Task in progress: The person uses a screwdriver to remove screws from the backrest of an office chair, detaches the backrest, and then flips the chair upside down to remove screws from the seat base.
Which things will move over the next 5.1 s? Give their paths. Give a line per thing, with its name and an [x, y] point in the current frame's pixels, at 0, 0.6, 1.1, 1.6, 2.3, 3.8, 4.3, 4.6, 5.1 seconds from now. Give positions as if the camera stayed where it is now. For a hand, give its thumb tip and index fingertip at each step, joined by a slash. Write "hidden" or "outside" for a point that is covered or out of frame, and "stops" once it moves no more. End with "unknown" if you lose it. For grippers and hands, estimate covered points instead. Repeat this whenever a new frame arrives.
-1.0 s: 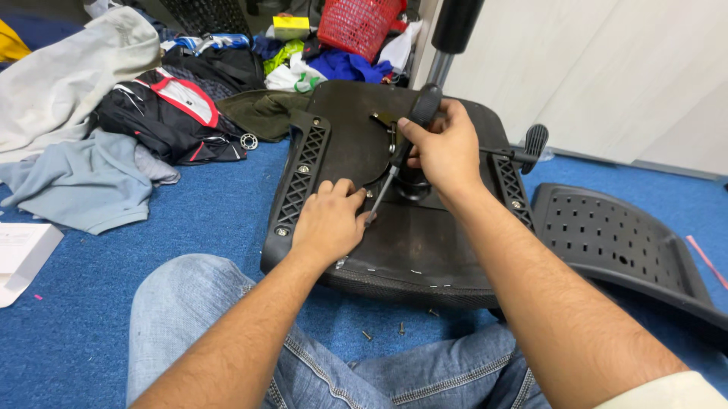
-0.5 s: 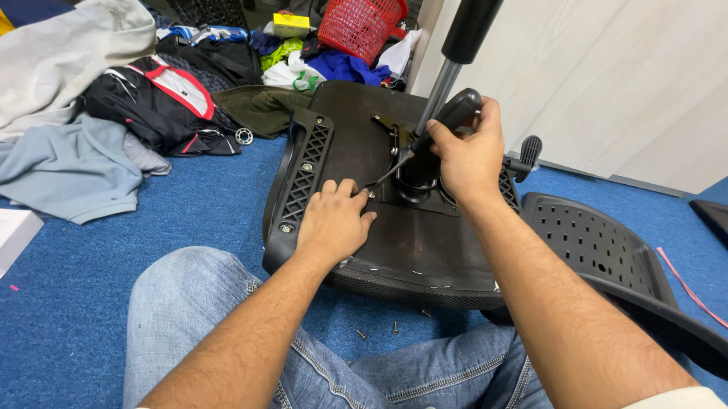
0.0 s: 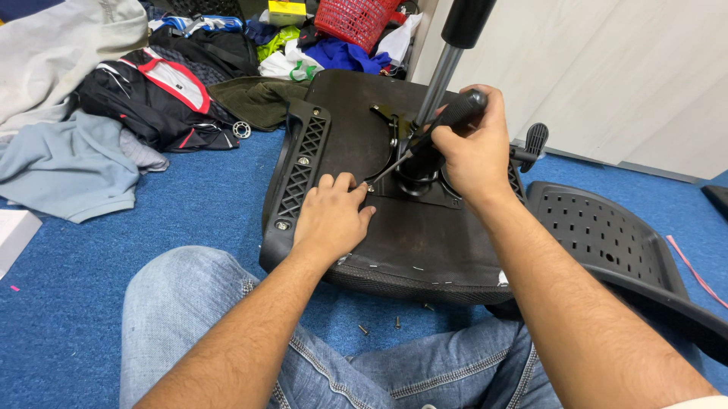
black-handled screwdriver: [428, 136] [414, 134] [404, 132] [426, 172] [423, 138] [415, 135] [407, 135] [407, 135] [402, 126]
left hand: [373, 211]/[365, 189] [372, 209]/[364, 186] [372, 202]/[367, 190] [362, 187]/[361, 181] [348, 185]/[360, 185] [354, 185]/[361, 184] stops
right hand: [439, 130]/[461, 94] [422, 118]/[436, 89] [420, 110]/[423, 73] [420, 132]/[423, 102] [432, 116]/[450, 85] [416, 125]/[427, 85] [412, 126]/[422, 84] [412, 121]/[421, 84] [403, 108]/[412, 61]

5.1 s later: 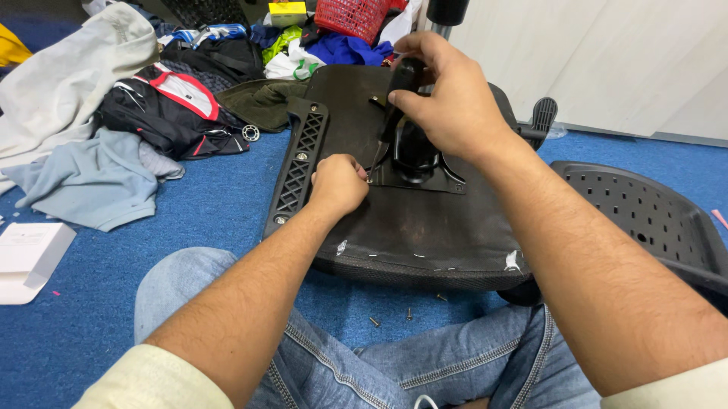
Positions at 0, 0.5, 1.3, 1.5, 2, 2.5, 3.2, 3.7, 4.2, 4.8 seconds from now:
black-handled screwdriver: [392, 117] [389, 114] [383, 112] stops
right hand: [392, 97]/[398, 46] [391, 92]/[393, 44] [373, 90]/[386, 51] [372, 90]/[383, 55] [364, 92]/[378, 53] [364, 86]/[370, 41] [363, 90]/[372, 57] [365, 86]/[375, 47] [376, 89]/[378, 47] [377, 90]/[376, 49]

